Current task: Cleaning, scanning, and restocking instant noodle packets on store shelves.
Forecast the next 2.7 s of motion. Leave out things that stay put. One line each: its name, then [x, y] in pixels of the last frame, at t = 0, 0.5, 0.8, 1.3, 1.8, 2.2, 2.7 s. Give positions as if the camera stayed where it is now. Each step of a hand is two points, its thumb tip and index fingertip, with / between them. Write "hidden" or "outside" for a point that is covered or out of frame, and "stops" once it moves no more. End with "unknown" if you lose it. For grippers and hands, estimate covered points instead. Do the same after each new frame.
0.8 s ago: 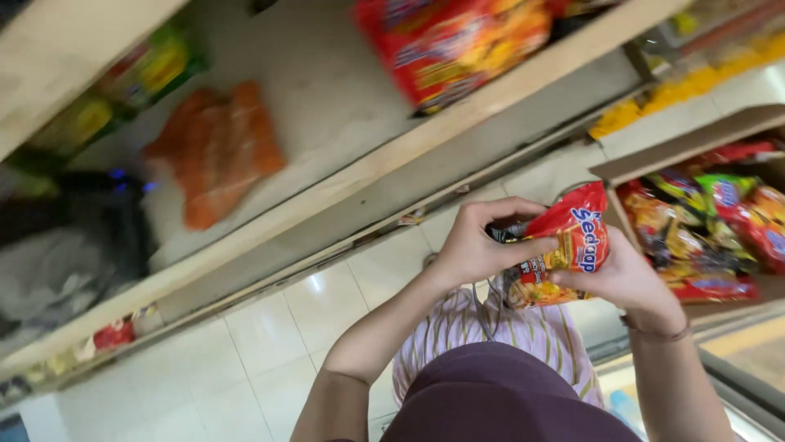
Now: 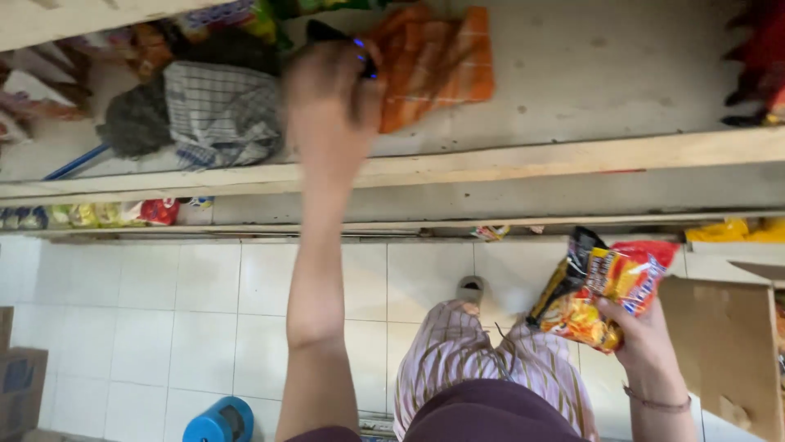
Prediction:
red and black instant noodle packet: [601, 289] [563, 273] [572, 289] [650, 305] [711, 322] [779, 396] outside
dark grey-green cleaning cloth: [243, 55] [268, 83] [250, 105] [608, 292] [654, 297] [782, 350] outside
left hand: [375, 93]/[355, 51] [301, 110]/[282, 115] [241, 127]/[218, 112] [559, 340]/[587, 279] [603, 367]/[651, 320] [742, 409]/[780, 358] outside
right hand: [600, 300]/[612, 267] [568, 285]/[576, 256] [575, 302]/[590, 269] [596, 323]/[627, 281] [701, 326]/[737, 300] [729, 385]/[707, 335] outside

